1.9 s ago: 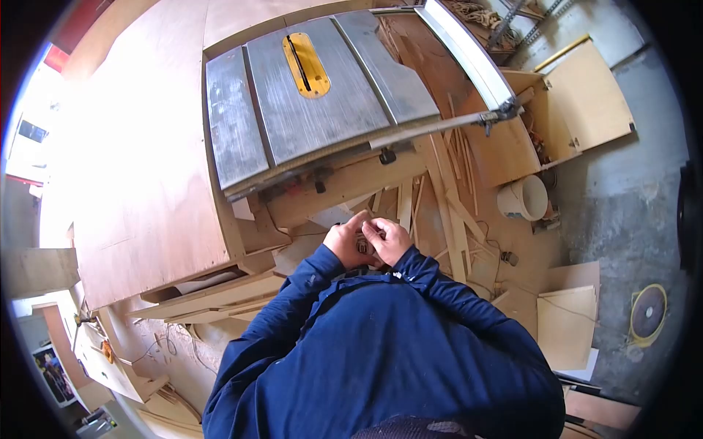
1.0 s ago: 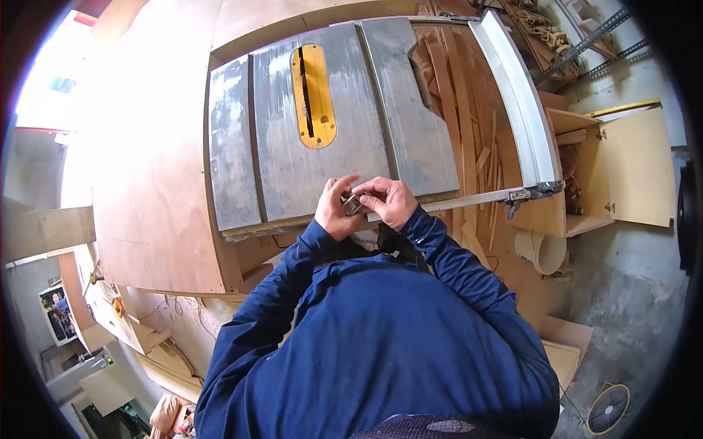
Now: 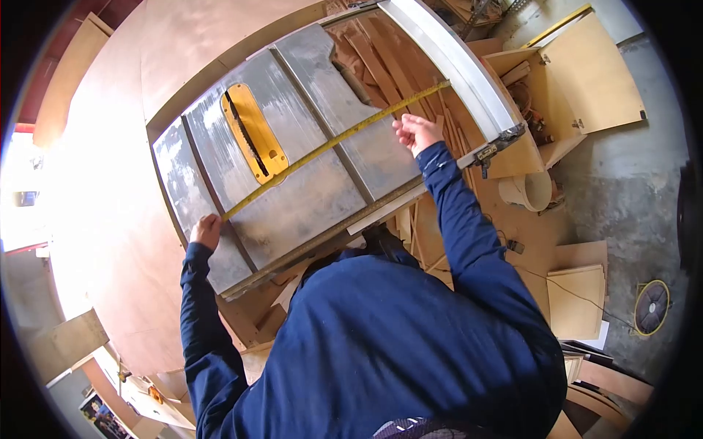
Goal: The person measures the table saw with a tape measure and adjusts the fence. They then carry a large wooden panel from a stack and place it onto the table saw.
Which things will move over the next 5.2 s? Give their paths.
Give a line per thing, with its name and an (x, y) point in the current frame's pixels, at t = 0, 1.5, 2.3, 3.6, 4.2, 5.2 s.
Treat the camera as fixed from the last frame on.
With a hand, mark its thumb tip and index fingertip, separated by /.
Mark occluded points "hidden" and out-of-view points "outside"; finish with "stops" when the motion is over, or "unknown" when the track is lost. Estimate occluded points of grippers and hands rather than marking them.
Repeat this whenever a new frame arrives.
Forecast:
tape measure with yellow blade: (214, 223) (218, 195) (222, 181) (221, 182) (222, 179) (230, 177)
left hand: (218, 219)/(218, 223) (221, 191)/(223, 196) (228, 180)/(227, 182) (229, 178)/(228, 185) (227, 179)/(227, 179) (236, 175)/(235, 178)
right hand: (406, 120)/(403, 118) (364, 236)/(371, 223) (362, 239)/(362, 229) (363, 236)/(371, 223) (360, 230)/(370, 226) (356, 243)/(361, 230)

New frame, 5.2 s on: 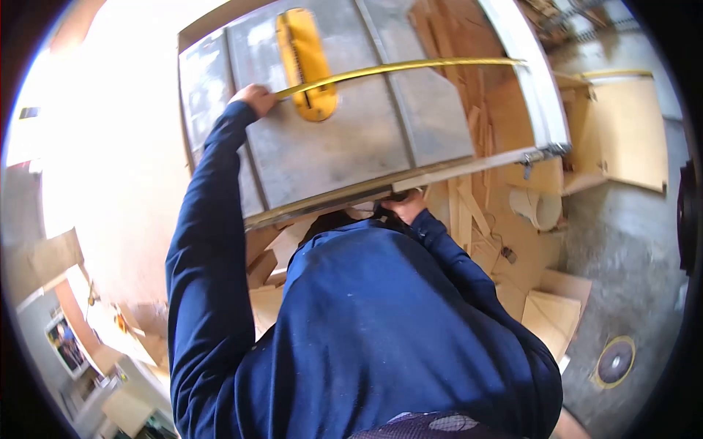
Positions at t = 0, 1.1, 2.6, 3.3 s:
tape measure with yellow blade: (265, 99) (320, 221) hidden hidden
aluminium table saw fence: (531, 60) (544, 98) (486, 51) (476, 55)
left hand: (274, 98)/(270, 101) (344, 219)/(301, 185) (527, 59)/(524, 69) (510, 67)/(510, 58)
right hand: (386, 204)/(392, 193) (545, 163)/(559, 164) (542, 111)/(537, 80) (531, 99)/(524, 74)

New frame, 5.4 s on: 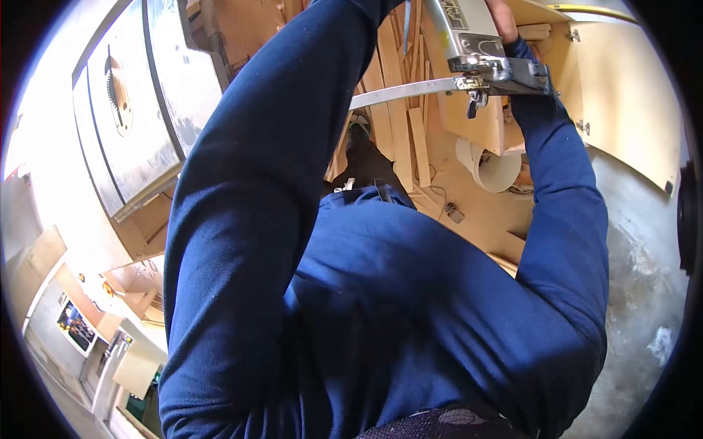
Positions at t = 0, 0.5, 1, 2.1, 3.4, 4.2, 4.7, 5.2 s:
aluminium table saw fence: hidden hidden (485, 31) (498, 23) outside (489, 2) outside outside

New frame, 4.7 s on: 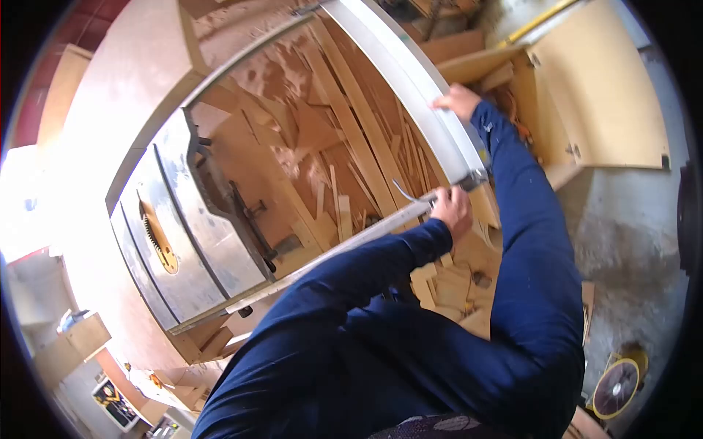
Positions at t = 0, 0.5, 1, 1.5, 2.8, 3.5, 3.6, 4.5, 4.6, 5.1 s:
aluminium table saw fence: (415, 86) (410, 73) (406, 67) (350, 68) (325, 44) (351, 43) (346, 39) (325, 63) (347, 87) (395, 143)
left hand: (461, 215)/(456, 204) (459, 244)/(460, 236) (441, 242)/(443, 234) (333, 263)/(326, 245) (176, 213)/(175, 210) (176, 213)/(175, 210) (176, 214)/(175, 210) (175, 211)/(175, 208) (180, 213)/(180, 211) (184, 216)/(183, 213)
right hand: (432, 109)/(434, 106) (440, 108)/(443, 105) (449, 113)/(449, 106) (390, 134)/(384, 82) (366, 120)/(386, 72) (395, 128)/(413, 82) (388, 125)/(412, 76) (364, 126)/(386, 79) (371, 128)/(389, 81) (377, 133)/(382, 81)

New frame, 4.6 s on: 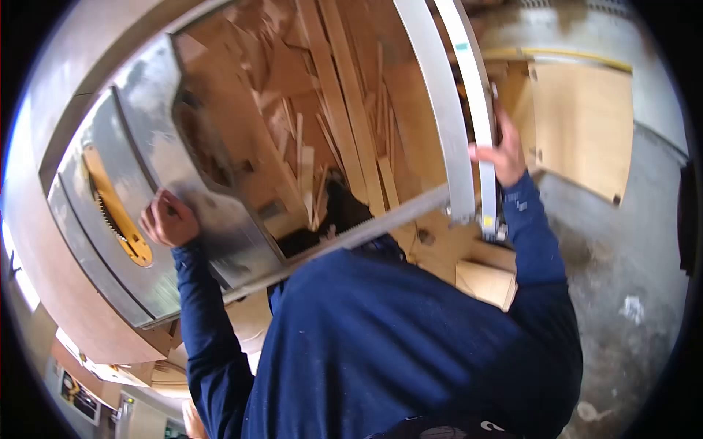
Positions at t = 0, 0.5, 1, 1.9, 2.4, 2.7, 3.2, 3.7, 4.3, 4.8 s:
tape measure with yellow blade: (170, 212) (168, 210) (165, 205) (168, 214) (168, 212) (169, 210) (246, 262) (295, 323) (264, 339) (247, 361)
aluminium table saw fence: (459, 93) (472, 155) (471, 151) (469, 71) (473, 83) (465, 84) stops
left hand: (166, 195)/(165, 191) (168, 195)/(165, 191) (164, 194)/(157, 187) (164, 204)/(163, 199) (164, 201)/(163, 196) (168, 199)/(166, 194) (251, 253)/(236, 244) (303, 318)/(292, 312) (270, 340)/(267, 336) (251, 361)/(247, 358)
right hand: (476, 150)/(487, 101) (475, 152)/(490, 104) (474, 141)/(475, 113) (493, 104)/(484, 97) (510, 120)/(520, 111) (456, 213)/(452, 211) (442, 210)/(455, 198) (464, 180)/(458, 168) (298, 218)/(284, 211) (279, 229)/(264, 218)

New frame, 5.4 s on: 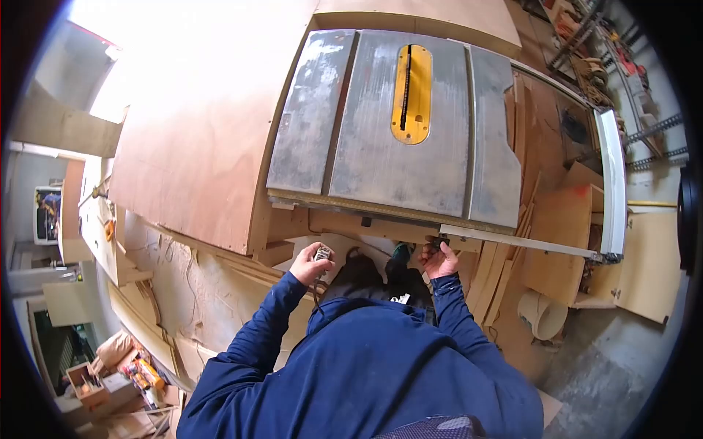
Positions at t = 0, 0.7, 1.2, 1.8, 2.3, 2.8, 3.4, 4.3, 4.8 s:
tape measure with yellow blade: (322, 255) (306, 221) (312, 159) (309, 150) (308, 150) (305, 150) (174, 204) (370, 238) (359, 225)
left hand: (332, 264)/(331, 255) (310, 234)/(311, 223) (321, 163)/(318, 150) (318, 150)/(314, 139) (316, 150)/(312, 138) (312, 150)/(307, 138) (174, 222)/(169, 181) (370, 258)/(394, 219) (361, 266)/(361, 202)
right hand: (443, 243)/(432, 240) (431, 240)/(440, 239) (434, 241)/(442, 243) (434, 242)/(434, 238) (432, 244)/(432, 246) (431, 238)/(436, 240) (433, 235)/(432, 236) (422, 254)/(428, 258) (348, 242)/(361, 226)

